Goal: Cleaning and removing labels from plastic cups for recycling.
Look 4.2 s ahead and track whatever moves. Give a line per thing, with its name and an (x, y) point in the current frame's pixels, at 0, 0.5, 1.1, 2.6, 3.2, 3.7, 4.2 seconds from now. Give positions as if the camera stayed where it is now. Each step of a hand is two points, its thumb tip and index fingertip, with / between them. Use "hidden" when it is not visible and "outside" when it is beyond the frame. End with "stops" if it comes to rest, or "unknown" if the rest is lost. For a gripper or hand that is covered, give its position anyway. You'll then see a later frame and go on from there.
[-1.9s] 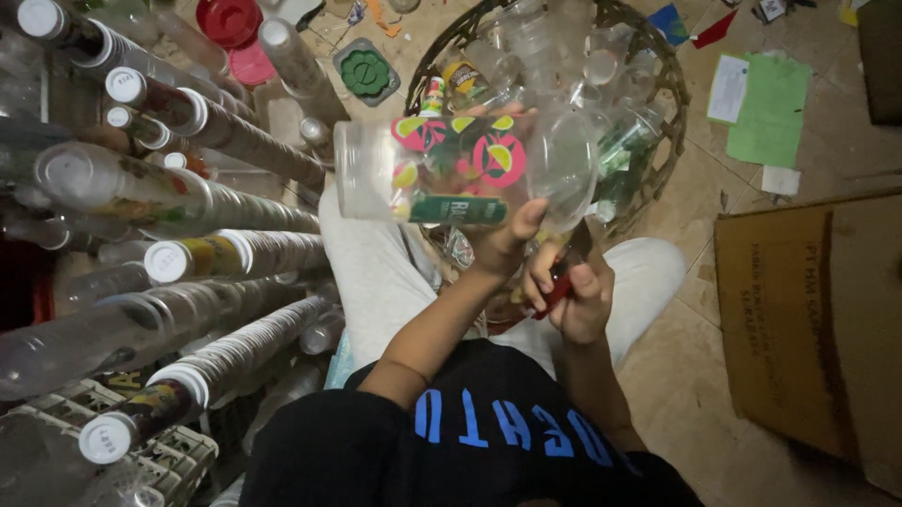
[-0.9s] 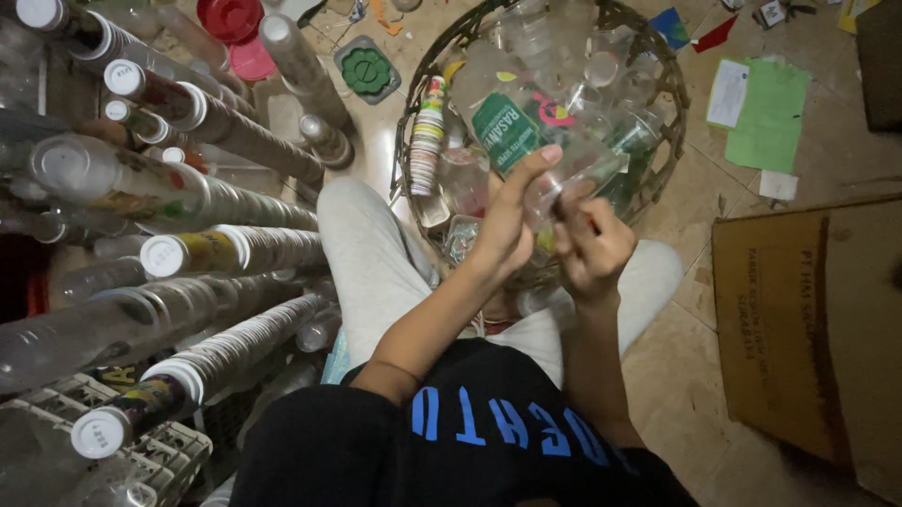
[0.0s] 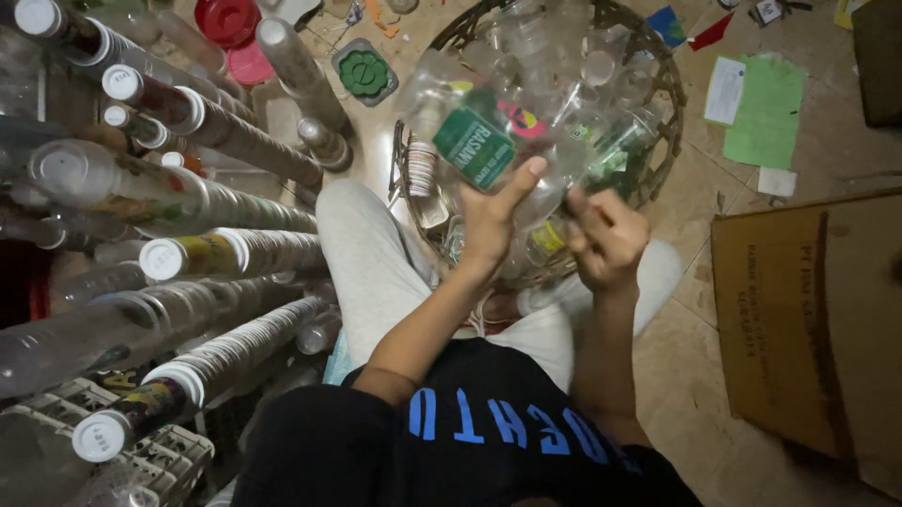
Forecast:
large clear printed plastic cup: (496, 138) (482, 150) (457, 162) (462, 182) (432, 118) (444, 148) (475, 189)
red utility knife: (586, 223) (596, 222) (580, 224) (586, 213) (525, 239) (539, 221) (609, 223)
left hand: (557, 163)/(521, 153) (568, 168)/(512, 141) (532, 166)/(483, 143) (533, 200)/(513, 177) (454, 123)/(445, 119) (532, 181)/(485, 151) (555, 208)/(479, 120)
right hand: (569, 221)/(565, 186) (576, 229)/(573, 194) (553, 230)/(546, 196) (572, 219)/(565, 186) (513, 246)/(518, 246) (516, 224)/(528, 229) (576, 205)/(572, 189)

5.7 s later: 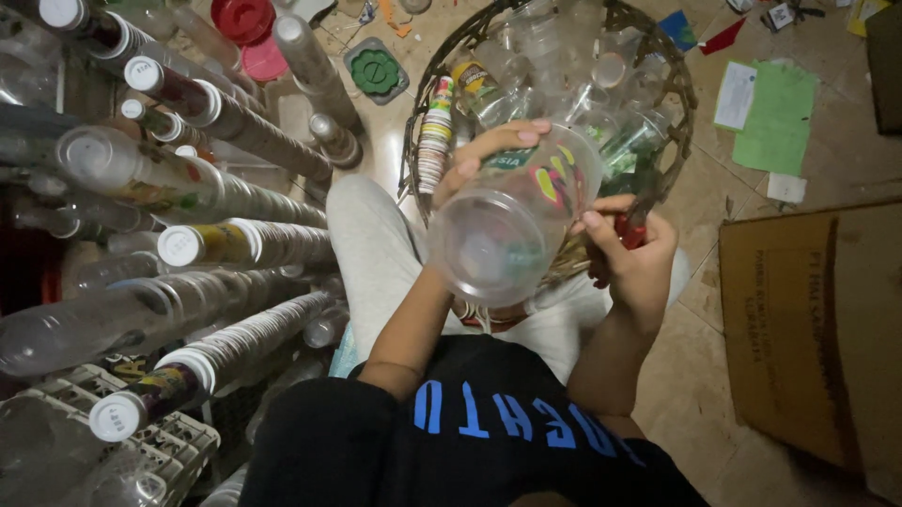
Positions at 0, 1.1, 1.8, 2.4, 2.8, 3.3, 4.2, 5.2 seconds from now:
large clear printed plastic cup: (519, 208) (511, 201) (534, 296) (557, 297) (557, 294) (555, 301) (479, 180) (544, 169)
red utility knife: (629, 232) (636, 235) (636, 286) (637, 315) (625, 308) (631, 310) (639, 328) (704, 324)
left hand: (514, 207)/(504, 160) (488, 175)/(541, 144) (515, 290)/(508, 284) (549, 298)/(569, 312) (534, 314)/(565, 306) (546, 302)/(564, 316) (535, 259)/(504, 152) (567, 262)/(562, 173)
right hand: (591, 215)/(595, 208) (597, 216)/(600, 207) (632, 273)/(649, 220) (634, 262)/(619, 233) (619, 253)/(605, 232) (624, 261)/(608, 239) (659, 309)/(642, 288) (705, 295)/(662, 262)

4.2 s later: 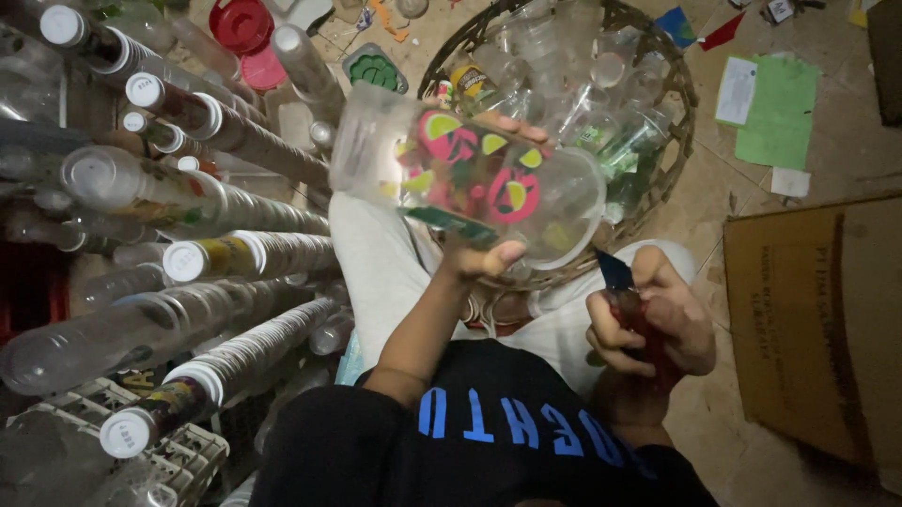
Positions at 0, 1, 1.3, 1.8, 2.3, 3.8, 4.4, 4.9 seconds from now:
large clear printed plastic cup: (468, 177) (532, 163) (566, 166) (595, 188) (590, 183) (594, 187) (580, 181) (571, 178)
red utility knife: (634, 317) (697, 309) (695, 291) (688, 291) (706, 286) (680, 276) (696, 260) (692, 242)
left hand: (529, 254)/(491, 148) (559, 255)/(551, 167) (555, 253)/(587, 171) (544, 224)/(632, 187) (542, 223)/(619, 174) (548, 239)/(614, 191) (538, 235)/(590, 184) (533, 232)/(578, 185)
right hand: (654, 298)/(636, 277) (697, 281)/(654, 250) (706, 318)/(666, 279) (695, 333)/(654, 276) (719, 323)/(667, 274) (707, 275)/(650, 253) (718, 260)/(666, 236) (687, 249)/(656, 214)

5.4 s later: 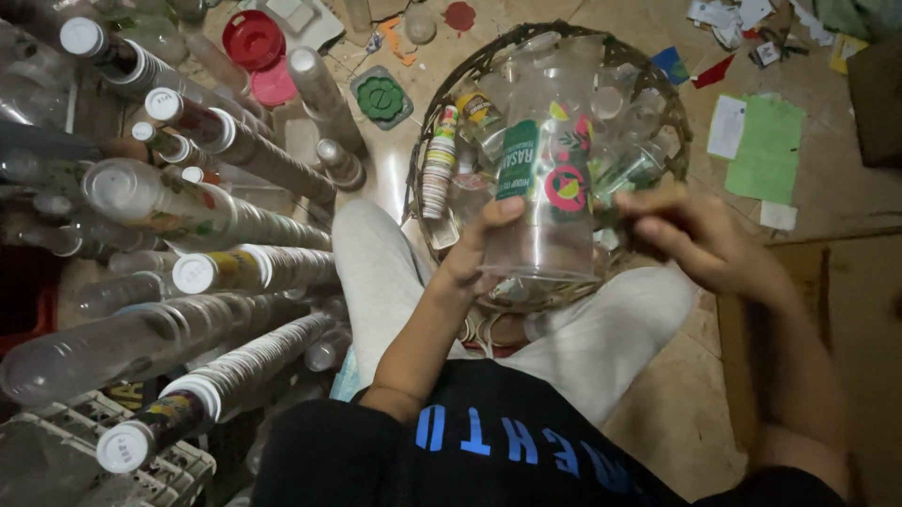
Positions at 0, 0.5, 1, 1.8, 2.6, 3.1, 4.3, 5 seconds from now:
large clear printed plastic cup: (547, 172) (514, 146) (492, 145) (490, 144) (460, 142) (436, 164) (448, 168) (506, 177)
red utility knife: (651, 232) (630, 277) (587, 233) (551, 225) (557, 231) (569, 231) (580, 234) (580, 266)
left hand: (517, 210)/(558, 183) (555, 178)/(508, 141) (519, 149)/(476, 132) (502, 149)/(497, 158) (515, 172)/(481, 156) (522, 170)/(474, 153) (528, 178)/(493, 167) (559, 201)/(512, 173)
right hand: (644, 237)/(622, 210) (641, 276)/(643, 251) (566, 224)/(570, 204) (526, 224)/(526, 207) (528, 224)/(531, 210) (543, 224)/(542, 209) (557, 231)/(556, 218) (594, 236)/(612, 205)

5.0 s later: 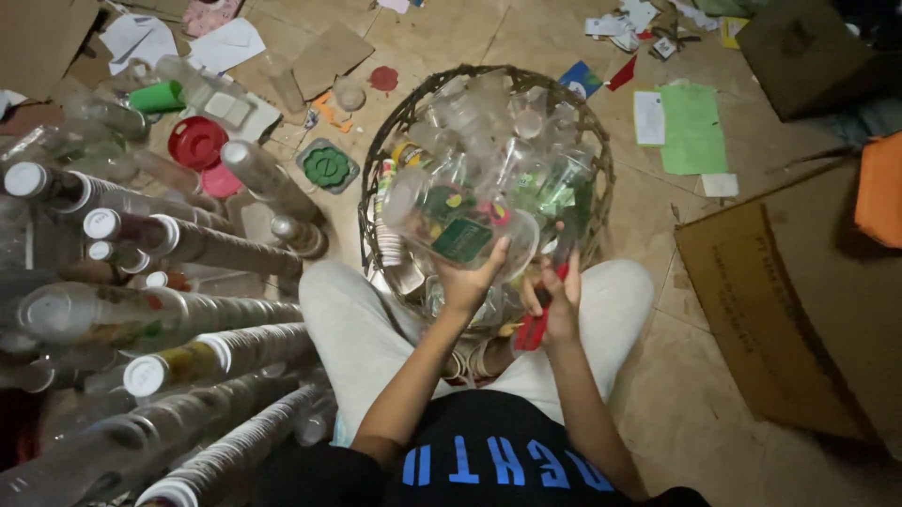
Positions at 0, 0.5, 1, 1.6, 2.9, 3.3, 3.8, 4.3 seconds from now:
large clear printed plastic cup: (462, 225) (476, 230) (478, 228) (478, 216) (491, 253) (492, 266) (376, 234) (297, 341)
red utility knife: (545, 296) (531, 297) (532, 302) (550, 297) (503, 336) (501, 333) (445, 286) (427, 309)
left hand: (513, 239)/(467, 221) (518, 252)/(485, 234) (529, 258)/(482, 230) (505, 255)/(477, 218) (477, 271)/(498, 201) (514, 298)/(508, 214) (395, 257)/(387, 232) (304, 352)/(238, 331)
right hand: (551, 267)/(564, 236) (523, 276)/(533, 253) (529, 279)/(535, 254) (579, 281)/(576, 244) (505, 322)/(486, 248) (507, 295)/(502, 239) (460, 292)/(435, 262) (408, 320)/(382, 313)

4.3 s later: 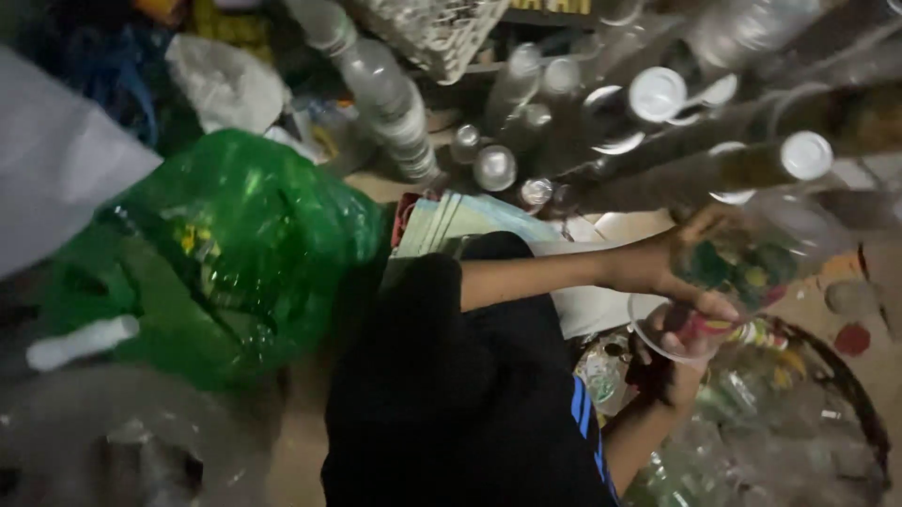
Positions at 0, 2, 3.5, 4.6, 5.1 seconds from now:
large clear printed plastic cup: (736, 270) outside (690, 16) outside (547, 1)
red utility knife: (662, 359) (640, 335) (664, 280) (624, 172) (701, 292)
left hand: (735, 289)/(756, 195) (786, 24)/outside (686, 78)/outside (722, 5)/outside unknown
right hand: (653, 335)/(662, 304) (638, 342)/(658, 315) (643, 260)/(655, 251) (602, 153)/(638, 146) (691, 254)/(719, 246)

